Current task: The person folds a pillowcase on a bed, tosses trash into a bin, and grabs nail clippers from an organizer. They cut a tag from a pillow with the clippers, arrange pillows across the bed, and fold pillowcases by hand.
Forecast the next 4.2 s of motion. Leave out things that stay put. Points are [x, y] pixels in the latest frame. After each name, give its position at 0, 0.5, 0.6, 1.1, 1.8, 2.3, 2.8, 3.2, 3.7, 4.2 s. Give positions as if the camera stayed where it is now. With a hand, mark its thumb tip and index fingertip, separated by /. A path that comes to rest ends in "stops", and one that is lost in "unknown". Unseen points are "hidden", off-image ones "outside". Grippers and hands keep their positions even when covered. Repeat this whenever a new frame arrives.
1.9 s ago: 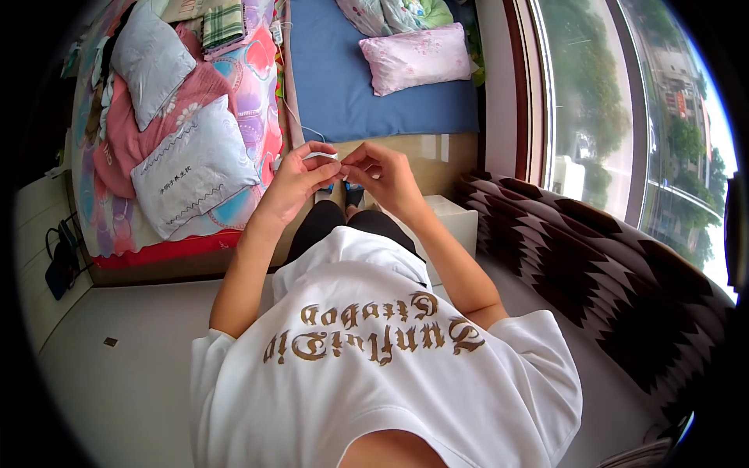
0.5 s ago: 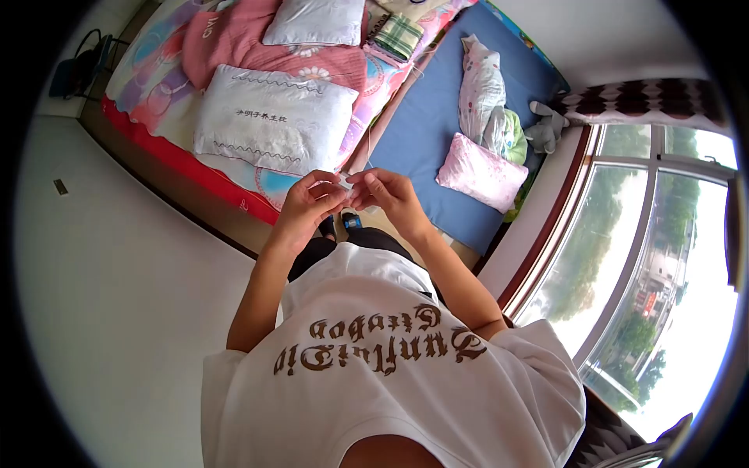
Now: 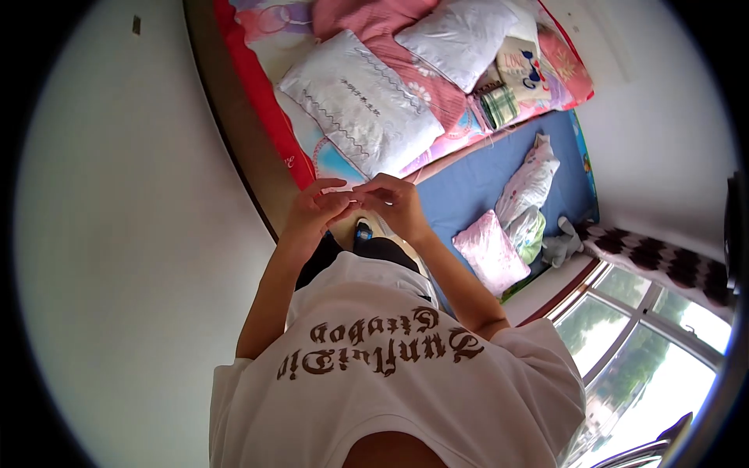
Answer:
small white scrap of trash: [352, 195] [204, 171] [186, 158] [160, 52] outside hidden hidden hidden hidden hidden
left hand: [344, 199]/[344, 183] [198, 175]/[204, 168] [182, 162]/[187, 155] [154, 54]/[156, 55] outside unknown
right hand: [360, 198]/[356, 192] [207, 178]/[204, 171] [189, 162]/[187, 156] [163, 50]/[165, 49] outside unknown

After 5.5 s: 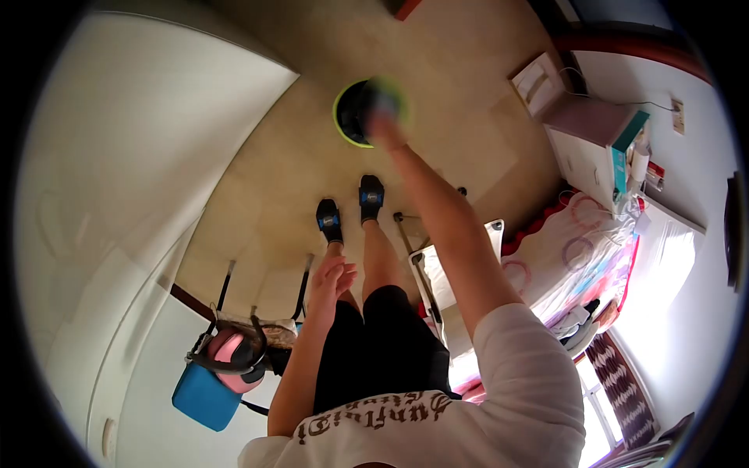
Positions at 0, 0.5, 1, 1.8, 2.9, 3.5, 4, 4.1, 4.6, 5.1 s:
silver nail clippers: hidden hidden hidden hidden hidden hidden [675, 191] [680, 205] [697, 283] [663, 371]
left hand: [338, 266]/[344, 259] [343, 289]/[352, 279] [484, 362]/[484, 335] [669, 232]/[661, 228] [649, 182]/[645, 168] [646, 177]/[652, 164] [663, 186]/[663, 181] [674, 199]/[672, 196] unknown
right hand: [371, 121]/[367, 119] [409, 174]/[406, 175] [542, 333]/[533, 317] [653, 250]/[648, 243] [645, 158]/[644, 156] [647, 157]/[647, 156] [676, 191]/[674, 194] [680, 206]/[678, 208] [699, 284]/[695, 285] [665, 371]/[661, 371]

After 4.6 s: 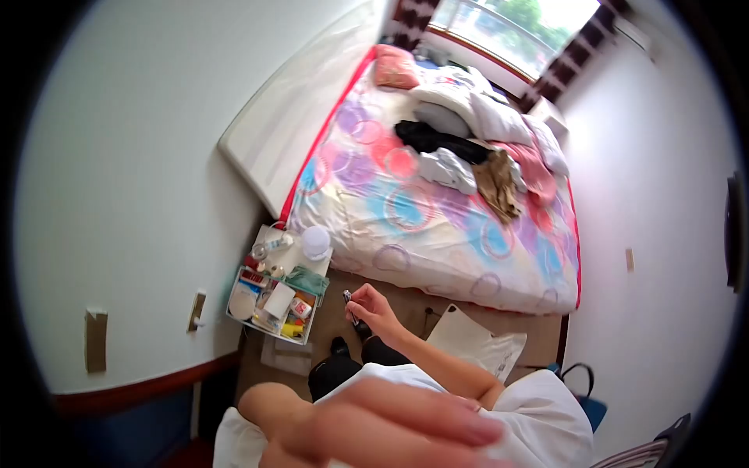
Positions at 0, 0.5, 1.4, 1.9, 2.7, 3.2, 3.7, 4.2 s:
silver nail clippers: [349, 301] [496, 365] [593, 421] [620, 419] [648, 331] [654, 297] [654, 275] [647, 245]
right hand: [350, 306]/[355, 303] [496, 368]/[497, 367] [594, 422]/[592, 422] [620, 419]/[619, 419] [648, 332]/[647, 332] [655, 298]/[654, 299] [656, 276]/[655, 277] [650, 246]/[649, 246]

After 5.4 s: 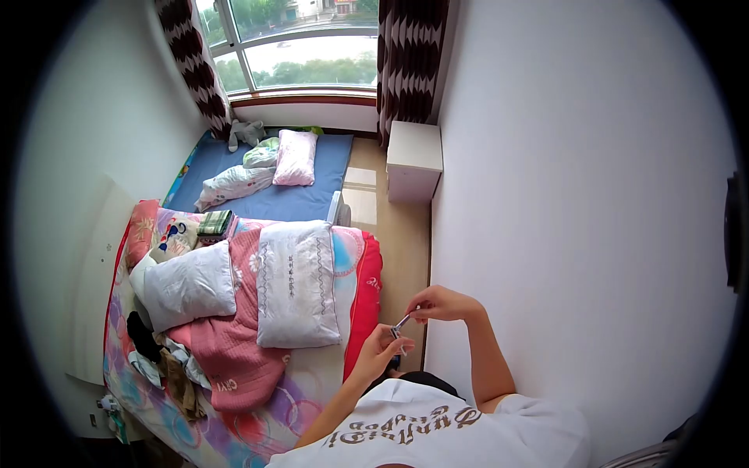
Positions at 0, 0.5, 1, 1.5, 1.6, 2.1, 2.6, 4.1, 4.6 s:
silver nail clippers: [398, 331] [385, 228] [374, 127] [351, 89] [347, 84] [338, 81] [328, 69] [316, 68] [306, 68]
left hand: [399, 339]/[397, 335] [385, 237]/[383, 235] [377, 132]/[377, 134] [352, 91]/[352, 93] [349, 85]/[350, 87] [340, 87]/[341, 88] [329, 72]/[328, 74] [316, 66]/[316, 69] [307, 68]/[305, 69]
right hand: [412, 314]/[408, 315] [398, 212]/[398, 218] [382, 113]/[384, 115] [358, 84]/[359, 82] [355, 79]/[356, 78] [343, 74]/[343, 73] [333, 63]/[334, 63] [321, 65]/[322, 67] [309, 65]/[310, 66]

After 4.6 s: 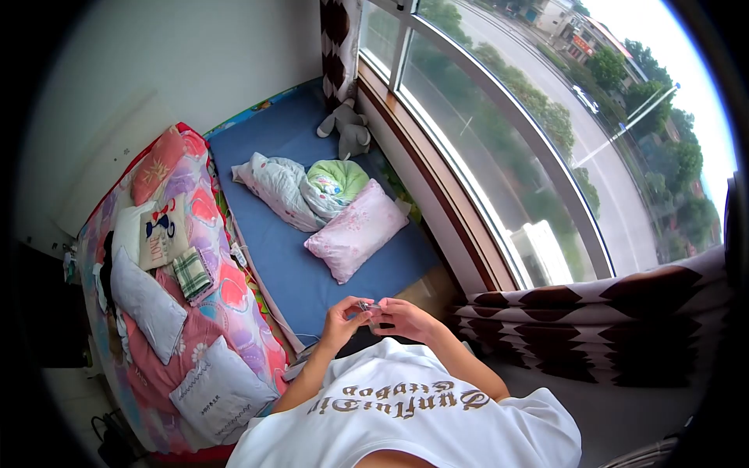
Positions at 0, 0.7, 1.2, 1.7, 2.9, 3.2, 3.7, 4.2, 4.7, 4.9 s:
silver nail clippers: [369, 308] [303, 203] [228, 174] [166, 158] [158, 158] [150, 174] [150, 192] stops
left hand: [369, 311]/[370, 302] [303, 209]/[300, 201] [231, 177]/[230, 177] [168, 159]/[167, 161] [155, 186]/[152, 196] [157, 193]/[155, 200] stops
right hand: [383, 306]/[382, 310] [313, 194]/[314, 197] [233, 164]/[233, 163] [168, 150]/[170, 151] [158, 154]/[158, 155] [150, 170]/[150, 170] [152, 190]/[151, 190] stops

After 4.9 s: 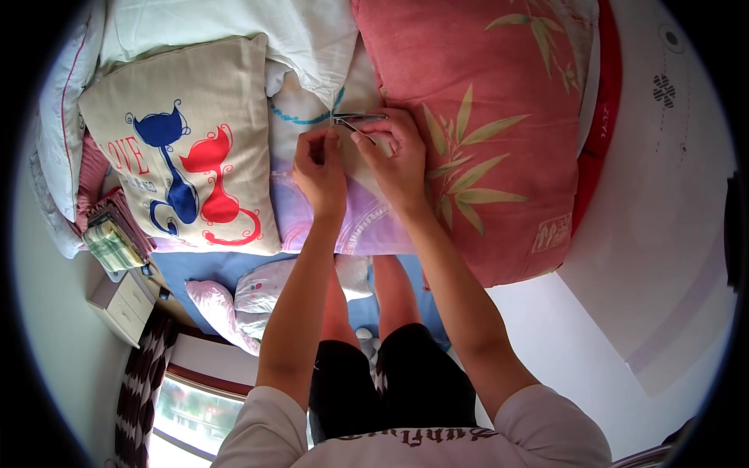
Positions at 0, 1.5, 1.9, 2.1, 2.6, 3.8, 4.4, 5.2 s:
silver nail clippers: [355, 119] [347, 120] [343, 121] [343, 118] [352, 114] [323, 225] [297, 249] [274, 224]
left hand: [332, 132]/[330, 134] [333, 135]/[331, 136] [331, 138]/[330, 137] [331, 137]/[329, 137] [318, 157]/[315, 155] [312, 237]/[306, 221] [294, 254]/[299, 228] [268, 223]/[276, 213]
right hand: [357, 136]/[365, 129] [360, 124]/[367, 120] [357, 120]/[364, 118] [357, 118]/[364, 115] [371, 121]/[375, 115] [344, 229]/[373, 256] [312, 243]/[335, 280] [315, 154]/[317, 141]

